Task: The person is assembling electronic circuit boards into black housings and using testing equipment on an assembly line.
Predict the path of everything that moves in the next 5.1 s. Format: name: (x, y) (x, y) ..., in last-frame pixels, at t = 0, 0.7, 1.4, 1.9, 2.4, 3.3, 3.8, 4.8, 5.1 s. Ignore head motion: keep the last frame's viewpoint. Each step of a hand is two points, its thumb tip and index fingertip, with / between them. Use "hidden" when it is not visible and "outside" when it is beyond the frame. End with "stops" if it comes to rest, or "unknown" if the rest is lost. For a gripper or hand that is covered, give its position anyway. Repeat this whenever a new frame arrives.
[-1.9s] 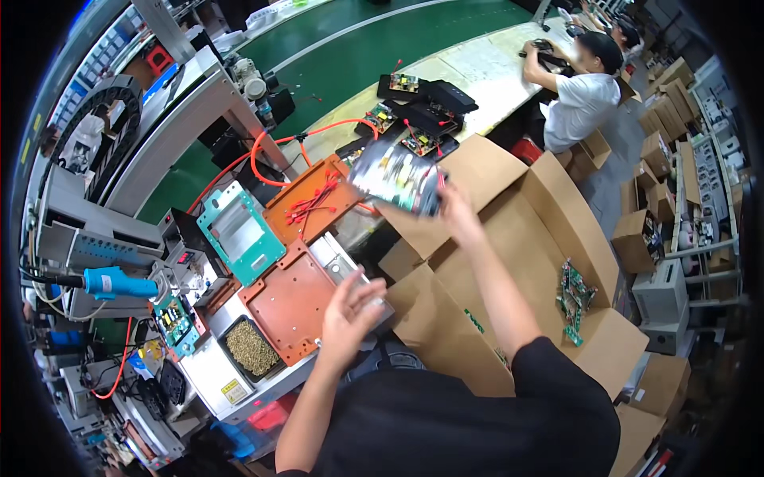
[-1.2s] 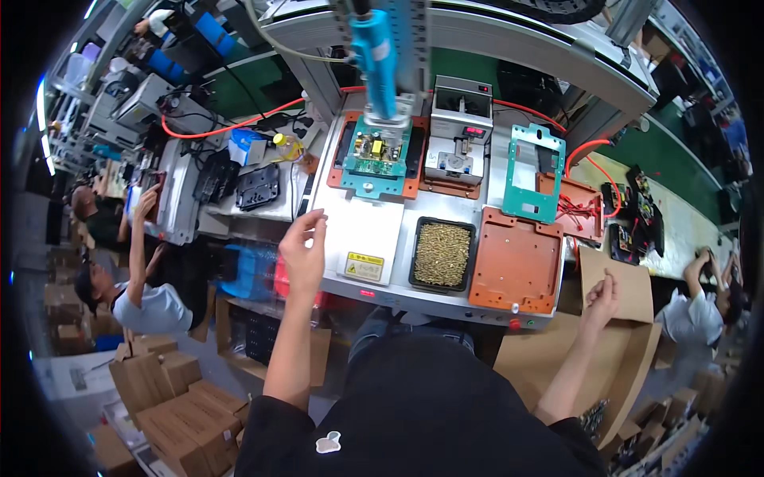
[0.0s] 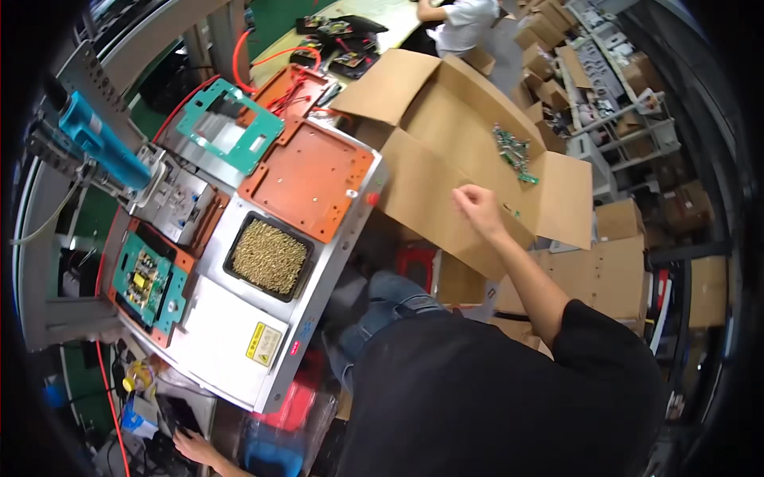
black plastic housing: (179, 416) (293, 186) (288, 189) (284, 194) (298, 178) stops
narrow green circuit board: hidden (499, 157) (469, 121) (419, 145) (398, 148) (304, 162) (332, 169) (323, 188) (320, 189)
left hand: (185, 432)/(173, 430) (309, 230)/(294, 196) (291, 190)/(265, 174) (271, 225)/(244, 227) (320, 200)/(301, 187) (286, 196)/(289, 186) (332, 180)/(317, 159) (317, 212)/(309, 204) (328, 210)/(317, 201)
right hand: (454, 191)/(453, 198) (502, 166)/(500, 161) (474, 107)/(469, 104) (416, 128)/(408, 123) (406, 139)/(394, 134) (350, 139)/(316, 131) (344, 169)/(321, 166) (334, 178)/(324, 174) (335, 182)/(326, 176)

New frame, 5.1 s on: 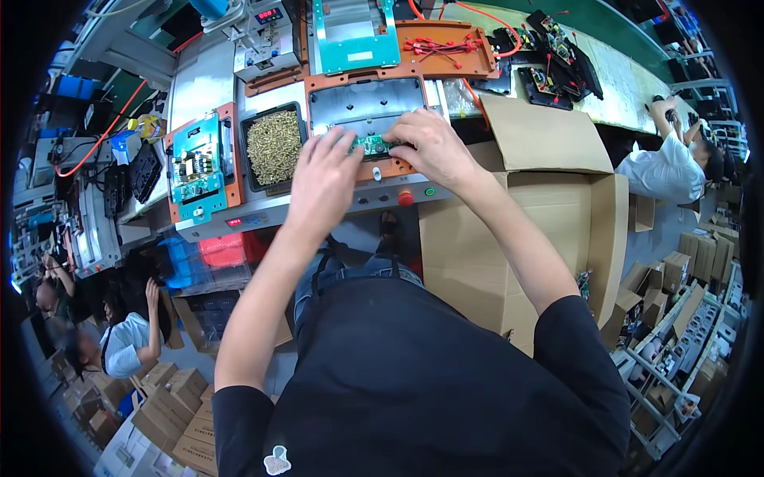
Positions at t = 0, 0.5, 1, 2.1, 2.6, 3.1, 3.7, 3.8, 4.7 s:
narrow green circuit board: (370, 144) (387, 145) (374, 147) stops
teal hinged fixture lid: (355, 30) (363, 21) (360, 124) (368, 121) stops
teal hinged fixture lid: (197, 167) (197, 167) (197, 167) (197, 167) (197, 167) (196, 169) (192, 84) stops
black housing with yellow circuit board: (195, 165) (195, 165) (195, 165) (195, 165) (195, 165) (195, 165) (195, 165) (195, 165) (284, 197)
left hand: (360, 166)/(359, 150) (394, 181)/(384, 149) (374, 189)/(374, 156) (263, 199)/(257, 183) (178, 207)/(174, 198) (170, 207)/(169, 198) (166, 219)/(166, 212) (167, 223)/(167, 215) (263, 218)/(254, 191)
right hand: (395, 153)/(393, 140) outside (408, 165)/(393, 158) (359, 191)/(354, 186) (219, 210)/(235, 212) (217, 229)/(209, 211) (218, 135)/(214, 132) (221, 136)/(219, 131) (433, 21)/(430, 22)

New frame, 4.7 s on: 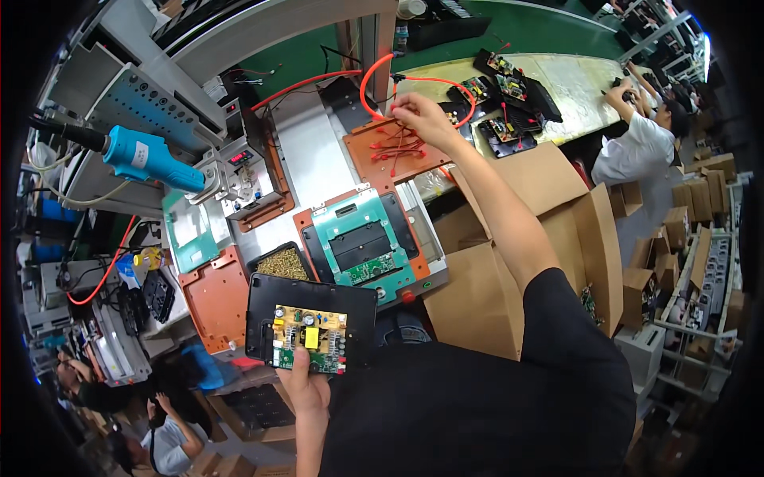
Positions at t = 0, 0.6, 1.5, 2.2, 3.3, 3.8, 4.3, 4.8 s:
black housing with yellow circuit board: (310, 324) (322, 305) (310, 298) (350, 270) hidden hidden hidden hidden
short red connector wire: (395, 113) (392, 105) (360, 275) (389, 260) hidden hidden hidden hidden
left hand: (300, 349)/(282, 322) (317, 334)/(294, 305) (336, 323)/(298, 302) (372, 296)/(357, 282) (401, 334)/(401, 304) (275, 372)/(269, 349) (179, 305)/(163, 293) (167, 296)/(161, 291)
right hand: (394, 116)/(392, 116) (401, 92)/(394, 85) (390, 281)/(380, 271) (413, 272)/(403, 264) (566, 113)/(570, 108) (412, 127)/(402, 124) (412, 180)/(403, 166) (367, 317)/(360, 310)

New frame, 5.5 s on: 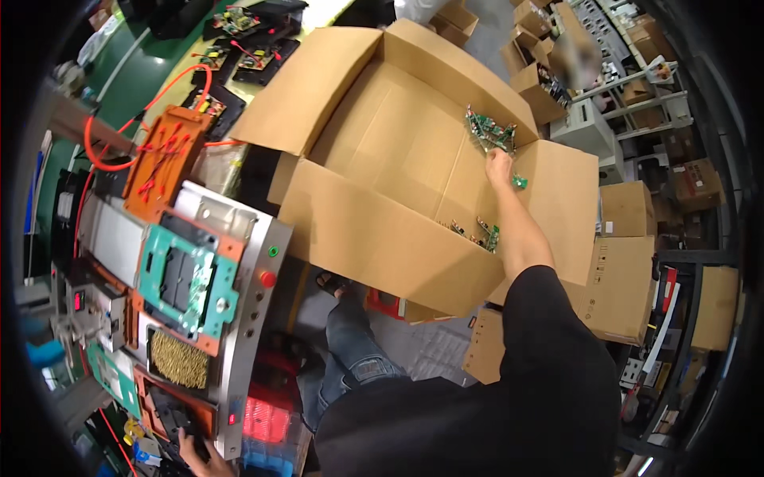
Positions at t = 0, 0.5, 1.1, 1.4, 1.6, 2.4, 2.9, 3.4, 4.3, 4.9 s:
narrow green circuit board: (492, 143) (489, 143) (223, 433) (217, 455) (223, 456) (190, 423) (196, 423) (193, 414) (193, 432) (193, 432)
left hand: (203, 439)/(190, 437) (199, 430)/(186, 423) (247, 446)/(212, 433) (216, 458)/(208, 453) (229, 462)/(213, 451) (199, 432)/(192, 430) (209, 431)/(200, 429) (225, 416)/(199, 411) (156, 430)/(152, 431) (120, 464)/(124, 464)
right hand: (488, 153)/(488, 152) (492, 146)/(495, 144) (232, 423)/(228, 410) (236, 443)/(229, 437) (231, 439)/(229, 435) (200, 412)/(187, 408) (207, 409)/(194, 409) (200, 407)/(187, 407) (224, 446)/(245, 450) outside

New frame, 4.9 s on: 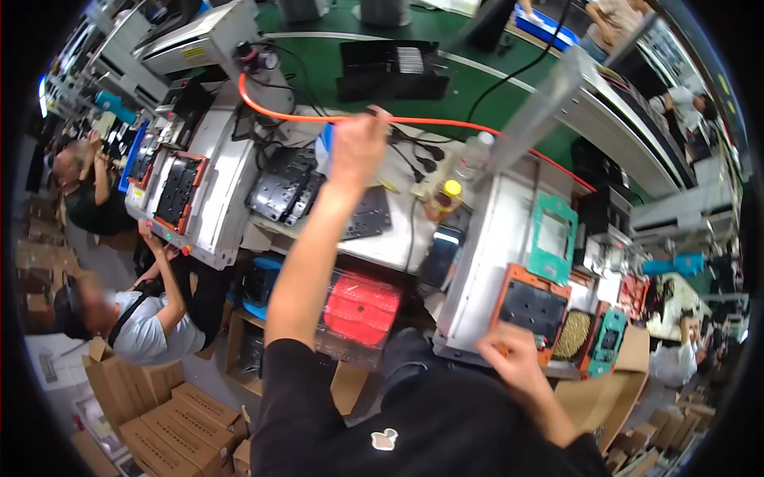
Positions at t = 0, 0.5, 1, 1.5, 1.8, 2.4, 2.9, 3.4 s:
black electric screwdriver: hidden (447, 299) (705, 394) (681, 378) (698, 361) (634, 378) (672, 409) (672, 404)
left hand: (388, 118)/(376, 122) (495, 206)/(479, 230) (483, 269)/(485, 264) (561, 330)/(565, 328) (578, 326)/(571, 326) (543, 420)/(539, 414) (512, 402)/(515, 401) (522, 385)/(527, 380)
right hand: (481, 347)/(482, 347) (402, 351)/(378, 276) (696, 409)/(724, 345) (669, 402)/(673, 349) (694, 382)/(695, 313) (609, 418)/(618, 343) (642, 429)/(687, 372) (648, 416)/(700, 357)

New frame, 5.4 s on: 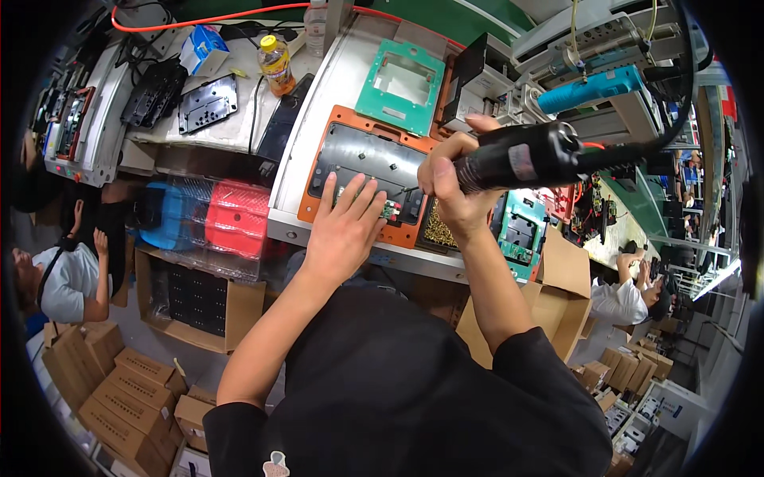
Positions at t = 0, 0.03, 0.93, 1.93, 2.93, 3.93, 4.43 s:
black electric screwdriver: (507, 161) (513, 162) (607, 264) (600, 251) (512, 160) (198, 58) (265, 49)
left hand: (379, 220)/(380, 194) (380, 220)/(380, 193) (389, 234)/(394, 219) (408, 249)/(409, 220) (368, 218)/(366, 191) (217, 96)/(209, 97) (234, 84)/(225, 69)
right hand: (430, 160)/(471, 110) (433, 161)/(476, 110) (562, 256)/(624, 177) (514, 261)/(580, 180) (434, 163)/(459, 134) (341, 133)/(356, 80) (397, 228)/(402, 209)

